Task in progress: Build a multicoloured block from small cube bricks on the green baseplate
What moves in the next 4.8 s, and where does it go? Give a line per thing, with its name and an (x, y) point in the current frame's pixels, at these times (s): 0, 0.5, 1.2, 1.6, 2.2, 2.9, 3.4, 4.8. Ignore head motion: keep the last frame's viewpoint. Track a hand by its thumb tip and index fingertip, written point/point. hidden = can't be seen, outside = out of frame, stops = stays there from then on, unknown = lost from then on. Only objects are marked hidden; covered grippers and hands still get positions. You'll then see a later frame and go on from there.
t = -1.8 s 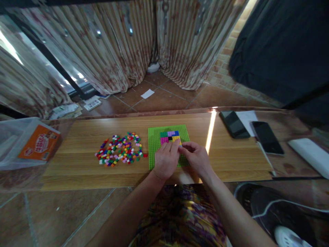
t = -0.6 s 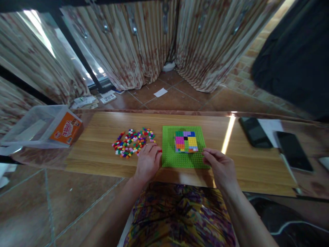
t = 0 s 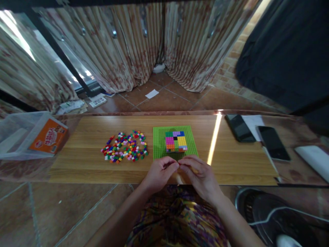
small green brick: hidden hidden hidden hidden hidden (147, 152) (169, 151) hidden
left hand: (178, 164)/(179, 169) (179, 161)/(180, 151) (181, 163)/(181, 151) (181, 164)/(181, 151) (142, 157)/(145, 153) (146, 153)/(148, 152) (169, 153)/(171, 152) (179, 149)/(178, 148)
right hand: (181, 166)/(176, 164) (183, 149)/(180, 148) (184, 145)/(187, 140) (181, 145)/(184, 140) (189, 147)/(189, 143) (190, 150)/(189, 147) (191, 150)/(190, 147) (182, 145)/(184, 141)

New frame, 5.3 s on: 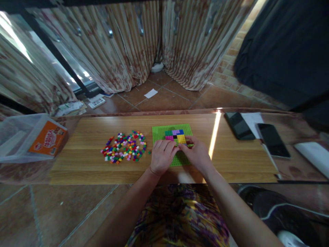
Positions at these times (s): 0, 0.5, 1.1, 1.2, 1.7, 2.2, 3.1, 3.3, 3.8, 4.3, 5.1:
small white brick: hidden hidden hidden hidden hidden hidden (159, 151) (172, 149) (176, 149) hidden hidden
left hand: (179, 149)/(176, 146) (179, 149)/(176, 146) (179, 148)/(176, 146) (179, 148)/(176, 146) (139, 157)/(140, 152) (139, 158)/(138, 154) (158, 150)/(160, 152) (171, 151)/(173, 151) (175, 151)/(177, 150) (174, 150)/(176, 149) (176, 158)/(176, 149)
right hand: (180, 143)/(183, 138) (180, 144)/(182, 139) (181, 145)/(183, 140) (181, 144)/(182, 140) (191, 148)/(190, 145) (187, 152)/(186, 149) (189, 149)/(188, 148) (191, 148)/(189, 147) (179, 150)/(174, 148) (179, 147)/(176, 147) (178, 146)/(183, 140)

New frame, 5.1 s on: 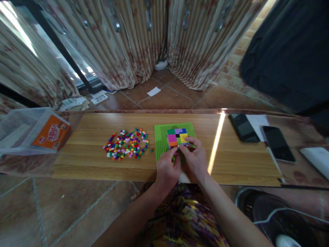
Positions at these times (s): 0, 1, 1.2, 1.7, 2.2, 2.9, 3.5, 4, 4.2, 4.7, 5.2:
left hand: (178, 157)/(179, 149) (134, 163)/(136, 157) (126, 160)/(127, 156) (131, 156)/(132, 155) (162, 155)/(163, 146) (176, 149)/(181, 142) (177, 147)/(180, 134) (176, 147)/(178, 133) (176, 147)/(179, 133) (148, 156)/(146, 146) (116, 163)/(116, 159)
right hand: (181, 145)/(186, 140) (190, 150)/(193, 146) (188, 151)/(190, 147) (188, 152)/(189, 148) (191, 151)/(190, 148) (193, 151)/(190, 148) (186, 147)/(190, 139) (179, 145)/(185, 134) (179, 145)/(185, 135) (188, 145)/(192, 139) (186, 148)/(190, 143)

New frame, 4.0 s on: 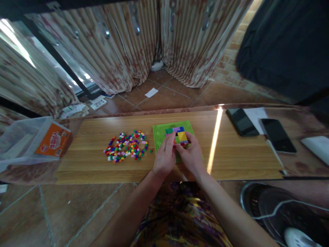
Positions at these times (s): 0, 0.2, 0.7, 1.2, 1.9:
left hand: (174, 146)/(175, 132) (174, 147)/(176, 132) (147, 157)/(145, 147) (116, 166)/(117, 162) (128, 161)/(129, 160)
right hand: (178, 144)/(183, 133) (178, 144)/(183, 133) (186, 143)/(190, 138) (185, 146)/(188, 141) (185, 146)/(187, 141)

